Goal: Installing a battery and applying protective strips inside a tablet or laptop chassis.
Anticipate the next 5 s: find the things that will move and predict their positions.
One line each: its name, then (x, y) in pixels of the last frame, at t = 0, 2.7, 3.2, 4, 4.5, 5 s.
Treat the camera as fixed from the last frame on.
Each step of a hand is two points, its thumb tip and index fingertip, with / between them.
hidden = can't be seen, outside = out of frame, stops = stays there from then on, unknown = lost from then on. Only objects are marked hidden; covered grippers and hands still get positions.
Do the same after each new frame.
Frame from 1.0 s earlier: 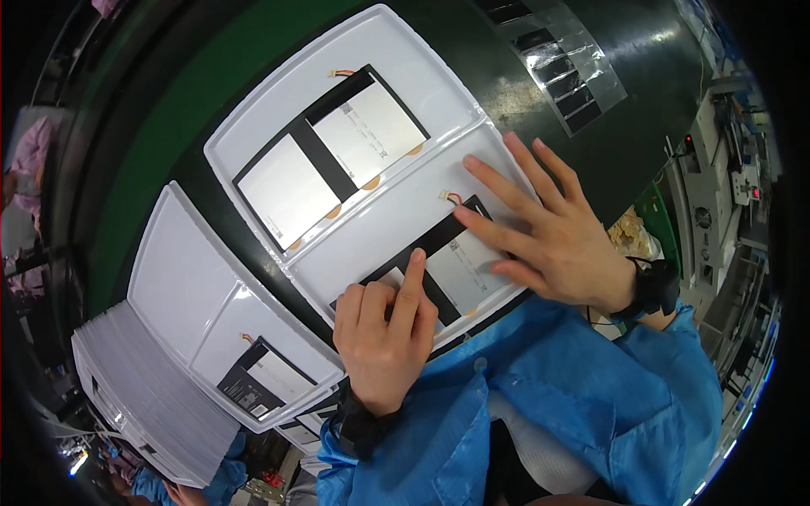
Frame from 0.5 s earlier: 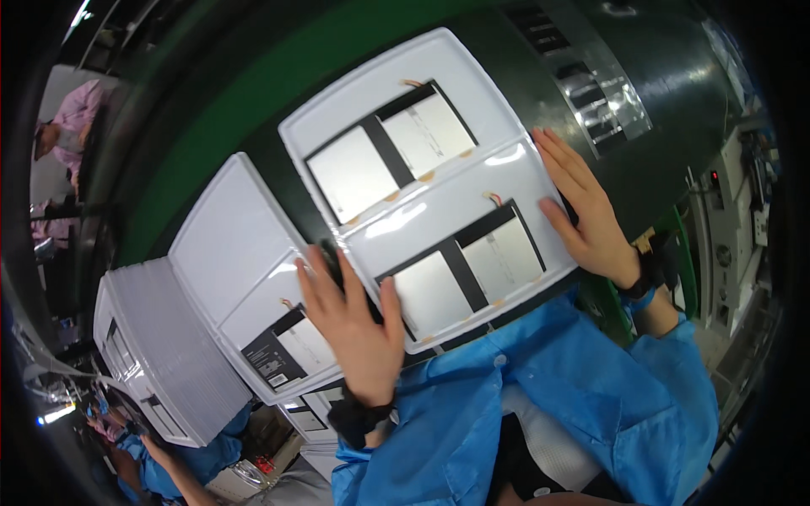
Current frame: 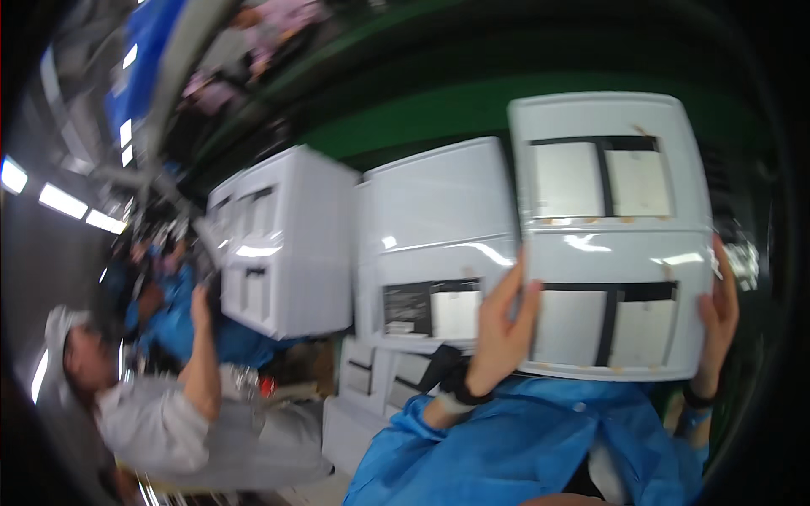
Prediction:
white plastic tray with two batteries: (614, 234) (255, 236) stops
clear film sheet with black strips: (734, 240) (734, 240) (734, 240) (734, 240) (727, 219) (668, 190)
left hand: (536, 287)/(525, 249) (569, 168)/(568, 143) (564, 165)/(562, 140) (552, 166)/(555, 139) (557, 166)/(559, 138) (659, 234)/(664, 181)

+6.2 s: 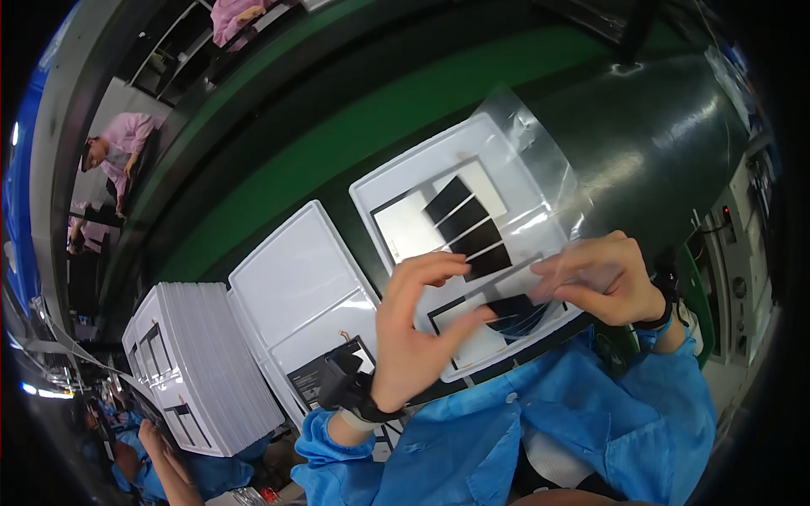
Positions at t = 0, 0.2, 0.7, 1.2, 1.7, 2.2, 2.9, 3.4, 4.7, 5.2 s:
clear film sheet with black strips: (506, 240) (541, 291) (602, 183) (599, 159) (597, 145) stops
black adhesive strip: (509, 306) (493, 298) (410, 310) (462, 292) (474, 216) (454, 176) (452, 181) (454, 180) (457, 175) (458, 174)
left hand: (484, 298)/(461, 272) (511, 311)/(494, 276) (427, 352)/(369, 223) (463, 324)/(447, 210) (450, 248)/(436, 211) (428, 216)/(433, 196) (423, 224)/(432, 199) (425, 224)/(436, 195) (423, 226)/(438, 191) (423, 217)/(437, 190)
right hand: (560, 292)/(538, 274) (552, 297)/(524, 279) (648, 174)/(638, 132) (617, 148)/(630, 127) (491, 202)/(489, 203) (466, 166)/(476, 170) (468, 172)/(478, 172) (468, 173)/(477, 174) (483, 170)/(482, 144) (529, 185)/(525, 162)

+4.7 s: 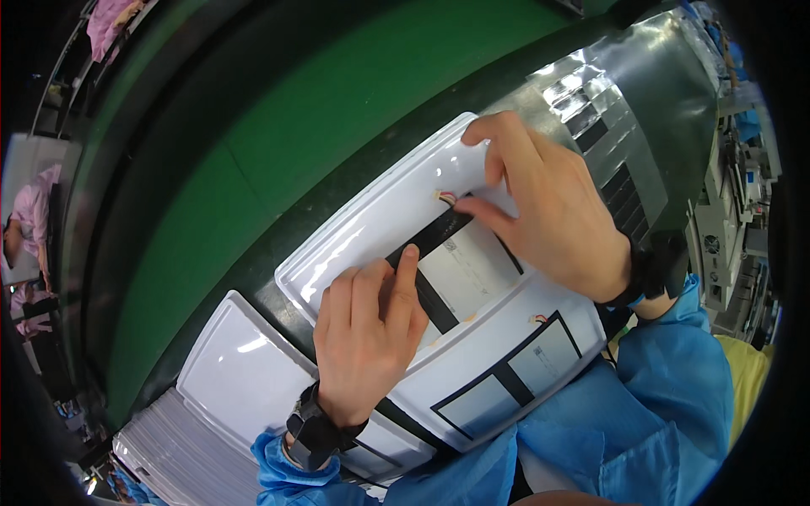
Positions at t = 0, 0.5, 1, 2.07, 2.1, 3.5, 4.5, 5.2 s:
clear film sheet with black strips: (601, 139) (601, 139) (594, 153) (590, 141) (591, 141) (596, 178) (533, 200) (552, 166)
black adhesive strip: (440, 229) (443, 230) (443, 230) hidden hidden (445, 190) (420, 184) (425, 190)
silver two-cell battery: (437, 288) (437, 288) (437, 288) hidden hidden (470, 304) (471, 314) (498, 325)
left hand: (394, 297)/(411, 252) (393, 287)/(410, 250) (396, 281)/(379, 246) (408, 272)/(337, 242) (407, 269)/(338, 240) (432, 254)/(378, 232) (395, 245)/(349, 222) (403, 248)/(355, 232)
right hand: (475, 209)/(476, 173) (546, 229)/(541, 196) (612, 165)/(641, 128) (620, 144)/(618, 141) (618, 143)/(615, 139) (630, 181)/(664, 135) (468, 282)/(430, 242) (500, 238)/(498, 164)

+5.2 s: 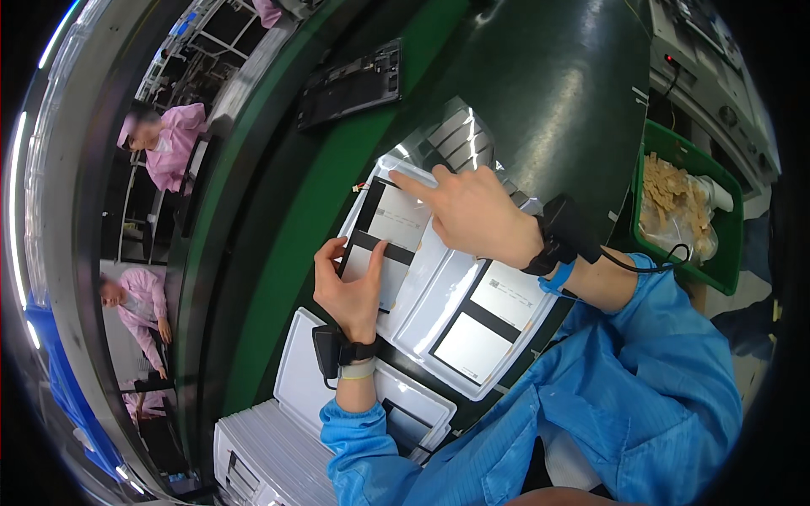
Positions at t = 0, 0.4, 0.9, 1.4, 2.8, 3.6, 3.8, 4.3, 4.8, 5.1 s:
clear film sheet with black strips: (462, 152) (468, 166) (482, 169) (365, 226) (389, 232) (392, 199) (472, 110) (493, 101) (518, 128) (518, 128)
black adhesive strip: hidden hidden hidden hidden (369, 268) (324, 264) (322, 264) (353, 284) (454, 316) (504, 281)
left hand: (380, 244)/(344, 240) (380, 245)/(344, 241) (361, 242)/(343, 237) (385, 254)/(376, 249) (392, 256)/(373, 244) (299, 270)/(320, 246) (294, 276)/(329, 240) (335, 296)/(348, 240) (459, 343)/(409, 254) (483, 338)/(466, 301)
right hand: (439, 215)/(399, 174) (437, 228)/(394, 187) (439, 229)/(416, 193) (415, 244)/(392, 244) (420, 245)/(382, 238) (432, 189)/(403, 172) (491, 106)/(483, 70) (537, 100)/(533, 62) (449, 295)/(453, 295) (511, 264)/(509, 259)

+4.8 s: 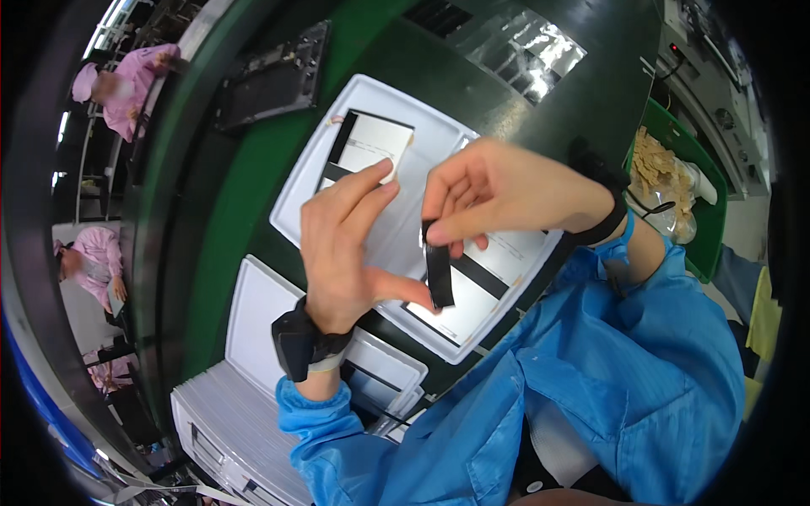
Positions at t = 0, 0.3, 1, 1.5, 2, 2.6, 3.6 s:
black adhesive strip: (438, 266) (495, 228) (473, 222) (472, 224) (472, 224) (469, 227) (472, 219)
left hand: (440, 299)/(385, 184) (464, 294)/(448, 249) (451, 274)/(456, 255) (451, 276)/(457, 255) (453, 278)/(454, 252) (456, 280)/(453, 245) (452, 282)/(454, 244)
right hand: (434, 240)/(436, 239) (506, 208)/(501, 203) (478, 214)/(489, 201) (478, 218)/(491, 203) (478, 218)/(488, 202) (484, 207)/(496, 198) (499, 192)/(511, 143)

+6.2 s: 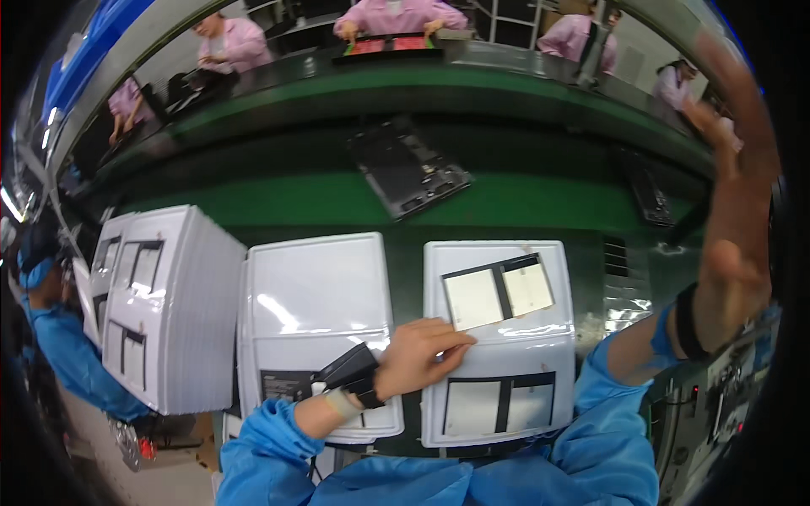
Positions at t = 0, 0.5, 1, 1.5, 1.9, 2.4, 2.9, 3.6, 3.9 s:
black tablet chassis: (408, 167) (408, 167) (355, 176) (398, 156) (477, 163) stops
battery with black label: (294, 387) (294, 387) (294, 387) (294, 387) (294, 387) (299, 400) (294, 359) (461, 210) (444, 197)
left hand: (462, 350)/(468, 343) (408, 258)/(416, 257) (357, 145)/(331, 131) (395, 151)/(339, 164) (454, 150)/(425, 164) (308, 407)/(302, 363) (304, 362)/(290, 333) (469, 196)/(469, 183) (447, 178)/(456, 173)

